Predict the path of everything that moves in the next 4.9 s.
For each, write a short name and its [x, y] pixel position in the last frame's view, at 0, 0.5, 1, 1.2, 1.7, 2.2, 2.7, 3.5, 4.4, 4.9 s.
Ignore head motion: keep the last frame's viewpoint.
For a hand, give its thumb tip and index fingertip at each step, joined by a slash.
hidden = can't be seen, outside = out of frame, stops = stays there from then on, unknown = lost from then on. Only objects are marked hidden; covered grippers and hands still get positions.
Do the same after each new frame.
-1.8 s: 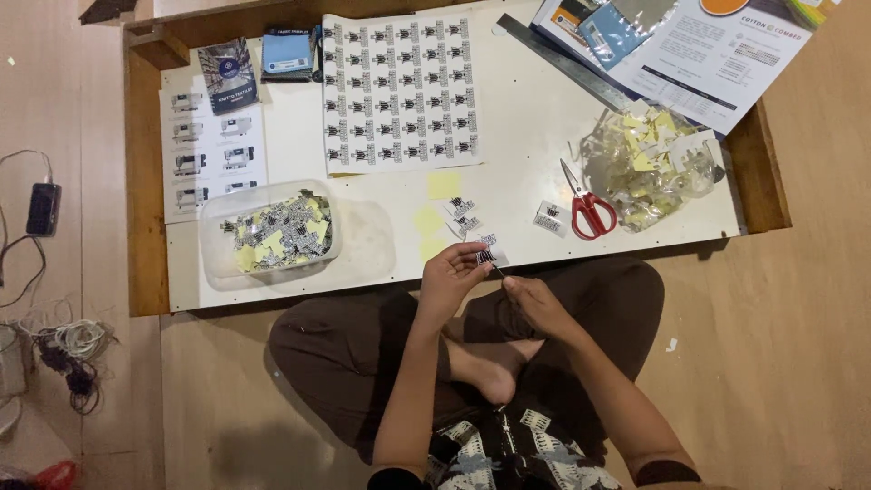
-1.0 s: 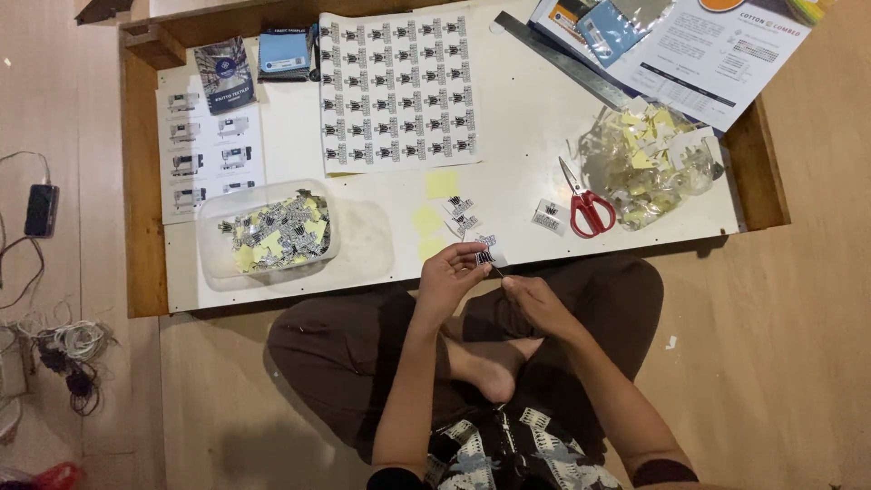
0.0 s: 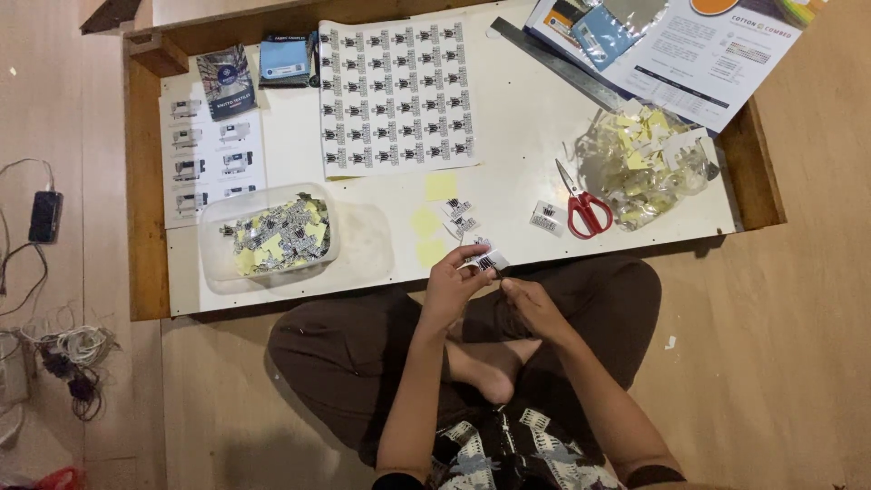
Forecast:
left hand: [495, 273]/[486, 248] [494, 265]/[484, 257] [497, 265]/[491, 257] [496, 264]/[488, 264] [494, 265]/[483, 265] [496, 266]/[486, 264] [494, 268]/[484, 259] [471, 261]/[477, 255] [481, 270]/[481, 250] [480, 268]/[482, 245]

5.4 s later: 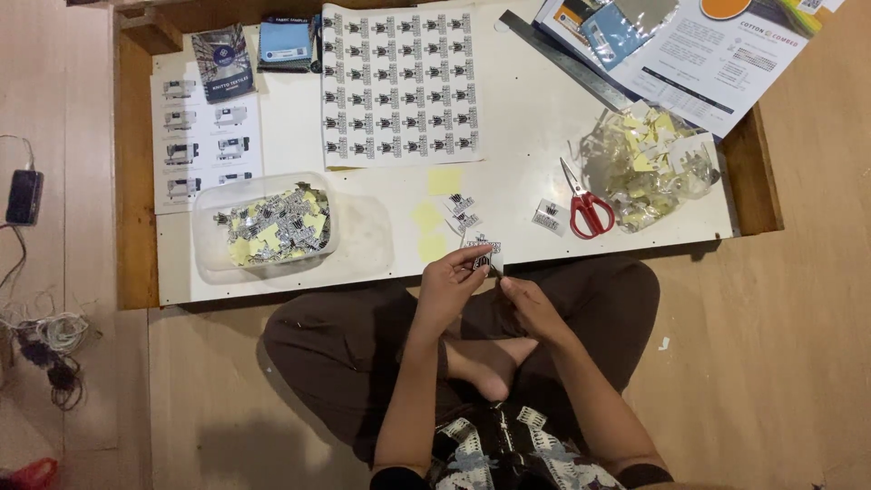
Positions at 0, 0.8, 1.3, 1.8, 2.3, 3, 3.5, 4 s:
right hand: [509, 285]/[493, 297] [513, 281]/[498, 298] [510, 283]/[493, 295] [509, 281]/[492, 293] [508, 277]/[486, 287] [505, 268]/[485, 285] [505, 267]/[477, 285] [512, 275]/[493, 295]

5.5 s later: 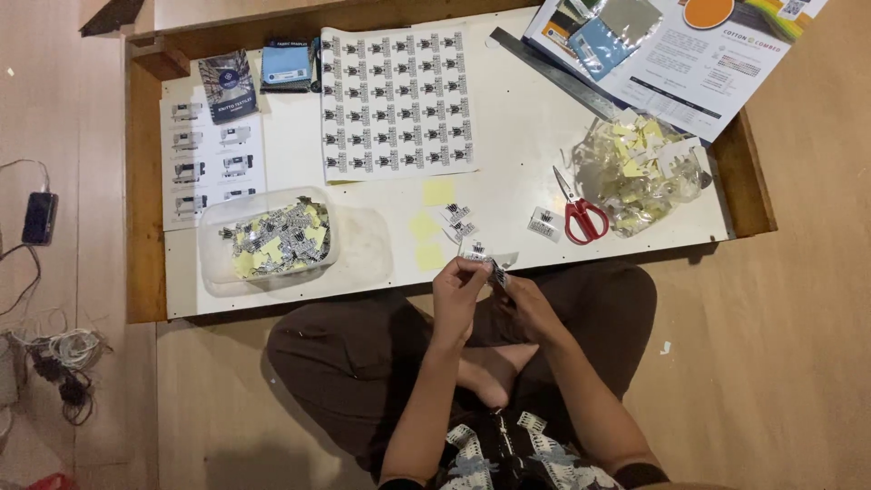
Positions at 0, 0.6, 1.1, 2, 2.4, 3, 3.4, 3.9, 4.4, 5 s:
small black thread snips: [501, 278] [497, 274] [499, 273] [501, 271] [506, 268] [518, 244] [565, 190] [663, 137] [592, 202] [528, 252]
small black-and-white logo sticker: [495, 272] [494, 268] [495, 269] [496, 271] [491, 271] [427, 254] [446, 239] [450, 244] [461, 249] [492, 266]
clear sticker offcut: [506, 259] [503, 248] [505, 247] [505, 246] [505, 257] [498, 250] [548, 213] hidden hidden hidden
left hand: [490, 264]/[484, 272] [485, 260]/[483, 259] [487, 260]/[487, 260] [489, 259]/[488, 260] [482, 261]/[481, 258] [417, 251]/[412, 250] [437, 236]/[436, 233] [441, 239]/[439, 236] [455, 243]/[453, 240] [495, 257]/[489, 253]
right hand: [505, 280]/[492, 297] [499, 276]/[491, 292] [508, 273]/[491, 289] [511, 272]/[492, 290] [509, 266]/[507, 293] [510, 259]/[519, 247] [558, 212]/[567, 208] [641, 148]/[664, 151] [570, 208]/[585, 203] [500, 268]/[521, 265]

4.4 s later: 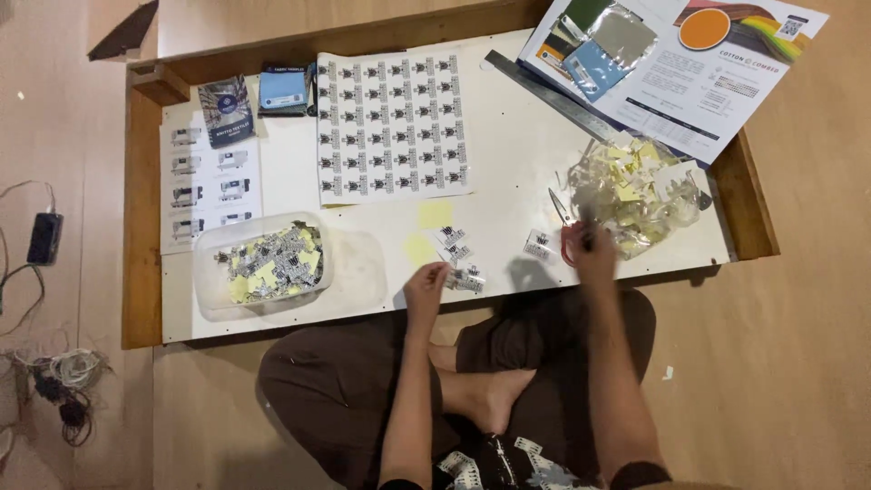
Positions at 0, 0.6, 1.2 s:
small black thread snips: [588, 231] [523, 283] [520, 283]
small black-and-white logo sticker: [456, 278] [486, 298] [480, 299]
left hand: [450, 272]/[447, 268] [488, 289]/[483, 285] [472, 295]/[470, 289]
right hand: [566, 236]/[581, 232] [494, 299]/[516, 296] [488, 291]/[513, 296]

